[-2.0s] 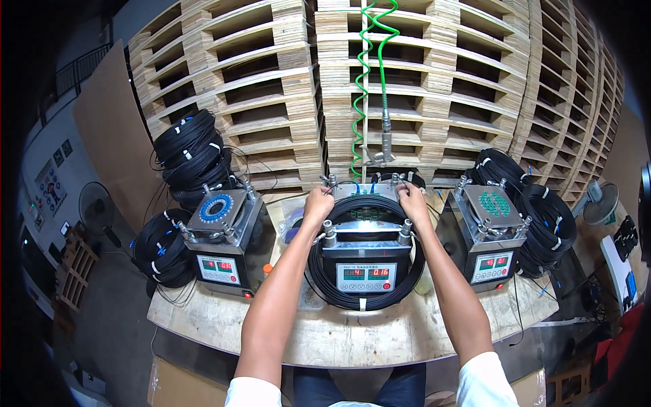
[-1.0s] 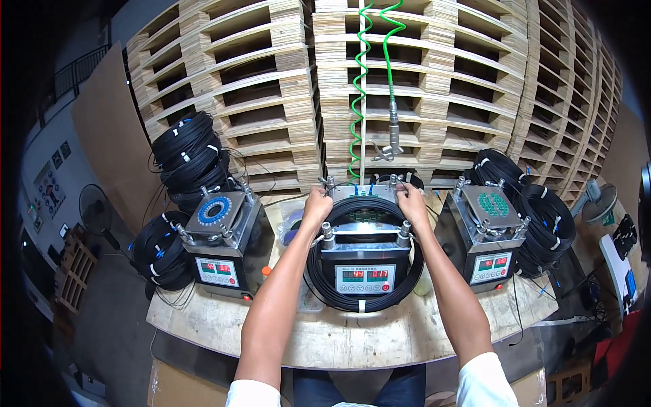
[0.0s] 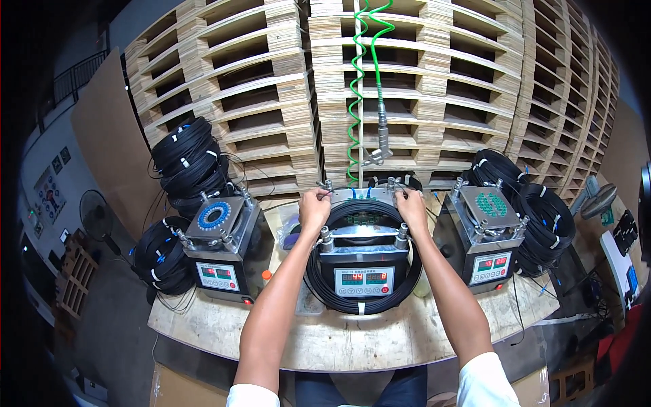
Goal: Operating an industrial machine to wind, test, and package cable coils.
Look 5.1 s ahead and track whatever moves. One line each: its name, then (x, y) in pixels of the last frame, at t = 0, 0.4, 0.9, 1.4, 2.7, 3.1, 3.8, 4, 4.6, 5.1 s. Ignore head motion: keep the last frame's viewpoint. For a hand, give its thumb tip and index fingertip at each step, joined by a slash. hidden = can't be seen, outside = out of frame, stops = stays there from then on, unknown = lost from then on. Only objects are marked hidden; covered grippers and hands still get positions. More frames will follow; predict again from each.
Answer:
left hand: (325, 199)/(326, 193) (328, 198)/(324, 190) (324, 198)/(312, 186) (319, 200)/(304, 179) (327, 196)/(316, 187) stops

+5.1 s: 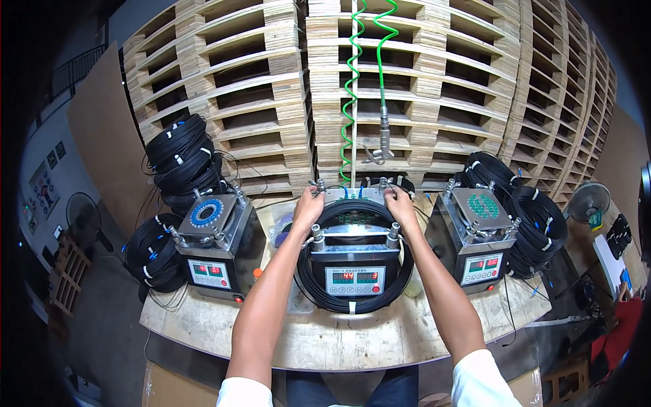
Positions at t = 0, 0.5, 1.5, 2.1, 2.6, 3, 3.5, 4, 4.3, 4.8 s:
left hand: (322, 192)/(313, 187) (322, 192)/(314, 187) (324, 190)/(309, 181) (316, 175)/(311, 181) (312, 172)/(314, 185) (308, 173)/(301, 184) (312, 175)/(318, 190) stops
right hand: (386, 194)/(386, 191) (387, 195)/(390, 192) (383, 190)/(387, 183) (395, 175)/(387, 187) (397, 175)/(391, 184) (398, 176)/(387, 184) (394, 178)/(391, 187) (398, 178)/(393, 186) (395, 179)/(391, 189) (393, 181)/(390, 189)

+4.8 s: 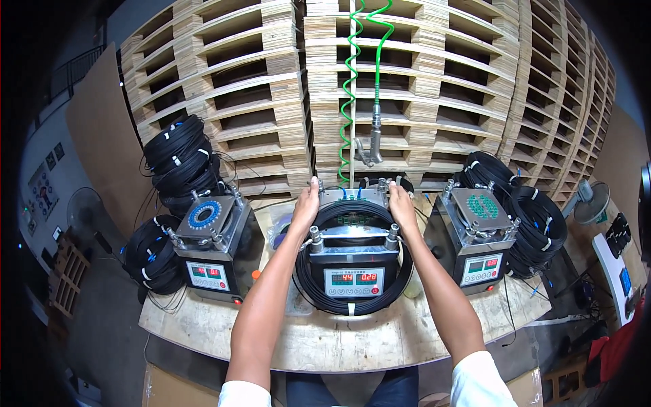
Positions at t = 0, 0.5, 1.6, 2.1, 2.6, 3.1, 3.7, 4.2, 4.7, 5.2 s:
right hand: (393, 182)/(390, 190) (393, 182)/(388, 189) (393, 182)/(389, 191) (393, 182)/(388, 191) (400, 182)/(393, 192) (383, 176)/(392, 191) (390, 175)/(389, 183) (371, 183)/(376, 183) (411, 178)/(401, 184) (398, 195)/(392, 201)

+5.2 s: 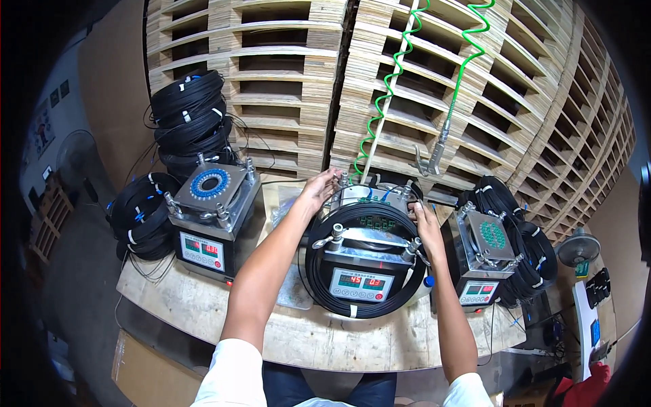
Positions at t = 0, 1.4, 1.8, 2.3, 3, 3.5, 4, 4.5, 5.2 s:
left hand: (332, 168)/(335, 171) (320, 240)/(314, 239) (339, 246)/(333, 243) (347, 246)/(333, 226) (349, 244)/(328, 213) (353, 245)/(331, 214) (352, 245)/(334, 215) (351, 245)/(333, 215) (362, 196)/(360, 190)
right hand: (416, 204)/(407, 207) (410, 205)/(407, 203) (408, 206)/(404, 204) (438, 221)/(439, 223) (417, 256)/(424, 253) (384, 249)/(390, 254) (384, 185)/(384, 177) (377, 195)/(377, 196) (391, 201)/(389, 193)

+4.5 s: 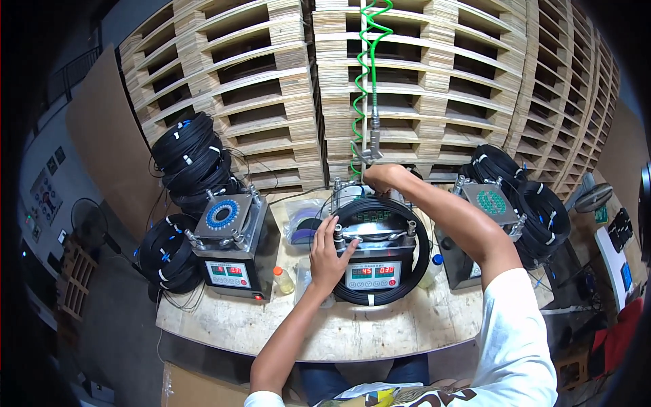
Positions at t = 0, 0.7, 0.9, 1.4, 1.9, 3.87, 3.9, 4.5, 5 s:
black cable coil with blue connectors: (374, 251) (374, 251) (374, 251) (374, 251) (374, 251) (374, 251) (374, 251) (370, 250) (373, 266)
left hand: (352, 242)/(330, 219) (357, 197)/(355, 191) (346, 193)/(346, 189) (347, 168)/(349, 172) (339, 180)/(344, 190) (332, 186)/(335, 182) (338, 190)/(336, 184) (350, 217)/(340, 190) (341, 222)/(337, 218)
right hand: (372, 192)/(373, 193) (385, 194)/(382, 188) (376, 194)/(371, 186) (380, 195)/(382, 187) (383, 190)/(387, 190) (398, 185)/(394, 179) (394, 189)/(392, 181) (392, 214)/(387, 191) (398, 216)/(395, 206)

